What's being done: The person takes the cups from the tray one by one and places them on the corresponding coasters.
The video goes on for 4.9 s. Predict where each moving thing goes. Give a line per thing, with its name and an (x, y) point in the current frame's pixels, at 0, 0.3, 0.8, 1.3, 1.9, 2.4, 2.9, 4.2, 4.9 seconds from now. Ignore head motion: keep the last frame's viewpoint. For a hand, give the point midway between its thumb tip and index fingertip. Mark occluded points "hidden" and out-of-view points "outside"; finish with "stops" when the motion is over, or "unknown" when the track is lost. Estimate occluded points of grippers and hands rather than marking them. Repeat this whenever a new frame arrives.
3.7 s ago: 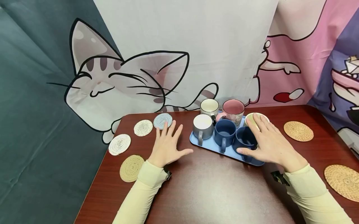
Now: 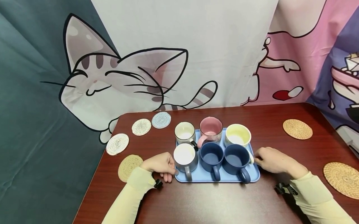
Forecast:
small orange wicker coaster: (297, 129) (297, 129) (297, 129) (297, 129) (297, 129) (297, 129) (294, 128) (249, 120) (248, 120)
left hand: (174, 177) (172, 178) (172, 178) (172, 178) (172, 178) (173, 163) (175, 155) stops
right hand: (255, 163) (256, 167) (258, 168) (258, 170) (259, 155) (282, 137) (283, 135) (245, 132) (245, 133)

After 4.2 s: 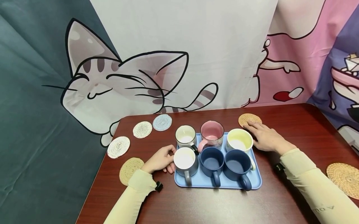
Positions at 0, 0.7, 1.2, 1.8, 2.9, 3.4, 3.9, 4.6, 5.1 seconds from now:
large orange wicker coaster: (345, 180) (345, 180) (345, 180) (345, 180) (345, 180) (337, 175) (329, 171) (300, 150) (287, 140)
right hand: (246, 134) (246, 134) (247, 134) (260, 145) unknown

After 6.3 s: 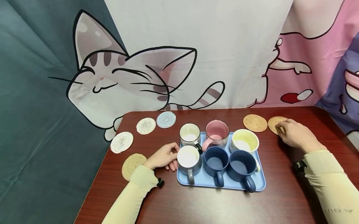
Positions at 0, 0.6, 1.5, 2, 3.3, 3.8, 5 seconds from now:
small orange wicker coaster: (255, 123) (250, 122) (242, 122) stops
large orange wicker coaster: (280, 126) (274, 124) (267, 124) stops
left hand: (180, 155) (180, 155) (180, 155) (180, 155) (180, 156) (180, 156) (171, 126)
right hand: (279, 131) (273, 129) (264, 130) (265, 129) (263, 166) stops

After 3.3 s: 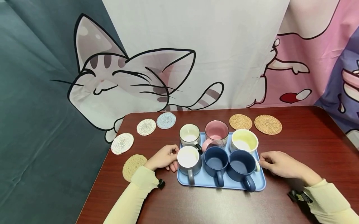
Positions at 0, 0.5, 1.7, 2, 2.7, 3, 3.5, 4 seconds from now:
light blue woven coaster: (166, 121) (166, 121) (166, 121) (167, 120) (169, 121) (174, 122) (179, 122) (186, 123)
left hand: (181, 157) (181, 157) (171, 127) (170, 125) (173, 128) (177, 129) (179, 130) (184, 132)

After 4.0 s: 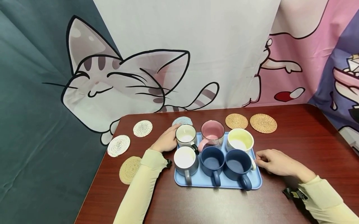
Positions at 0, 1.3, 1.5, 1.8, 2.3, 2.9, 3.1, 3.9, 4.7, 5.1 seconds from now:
cream speckled woven coaster: (142, 128) (142, 128) (142, 128) (142, 128) (143, 128) (143, 128) (144, 128) (153, 128) (164, 127) (167, 126)
left hand: (180, 132) (168, 127) (160, 125) (148, 126) (143, 128) (144, 128) (145, 129) (154, 128) (165, 128) (168, 128)

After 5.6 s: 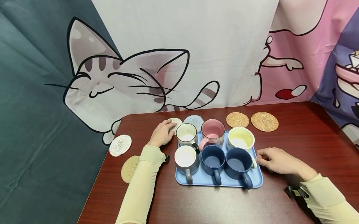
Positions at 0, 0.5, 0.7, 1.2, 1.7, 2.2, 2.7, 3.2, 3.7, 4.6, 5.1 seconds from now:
light blue woven coaster: (194, 123) (199, 122) (201, 122) stops
cream speckled woven coaster: (174, 126) (179, 125) stops
khaki woven coaster: (131, 169) (131, 169) (131, 169) (131, 169) (131, 169) (131, 169) (131, 169) (131, 169) (131, 169) (136, 167) (147, 153)
left hand: (174, 127) (178, 128) (179, 127) (180, 127) (179, 127) (177, 128) (165, 143) (150, 159) (142, 169) (143, 165) (154, 152)

